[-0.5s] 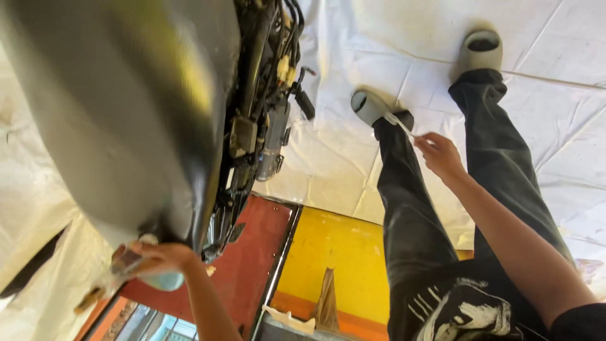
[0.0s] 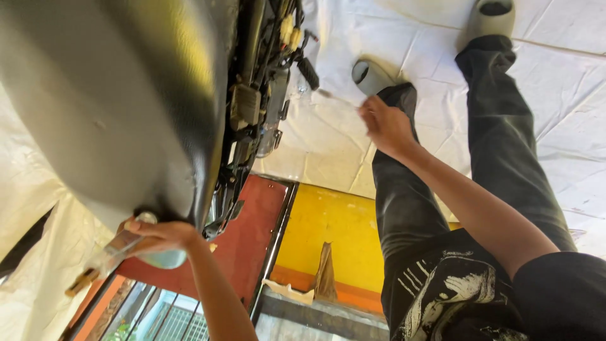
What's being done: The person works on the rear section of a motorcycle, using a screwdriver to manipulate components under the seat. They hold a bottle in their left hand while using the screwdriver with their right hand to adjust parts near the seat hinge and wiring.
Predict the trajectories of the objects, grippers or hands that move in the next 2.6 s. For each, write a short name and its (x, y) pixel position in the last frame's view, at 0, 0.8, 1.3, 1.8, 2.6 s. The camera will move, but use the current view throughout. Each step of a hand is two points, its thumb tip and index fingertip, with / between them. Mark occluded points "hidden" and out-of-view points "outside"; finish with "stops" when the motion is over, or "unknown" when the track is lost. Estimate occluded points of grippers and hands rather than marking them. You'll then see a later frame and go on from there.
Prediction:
clear bottle with gold cap: (103, 261) (127, 232) (100, 240) (85, 238) (116, 220)
thin white toothbrush-like tool: (343, 101) (295, 95) (277, 101) (269, 109) (286, 91)
left hand: (138, 225)/(124, 250) (155, 204)/(131, 222) (136, 211)/(111, 245) (126, 206)/(100, 242) (145, 192)/(123, 221)
right hand: (360, 110)/(366, 114) (312, 108)/(308, 121) (292, 108)/(283, 121) (284, 122)/(287, 136) (311, 104)/(320, 105)

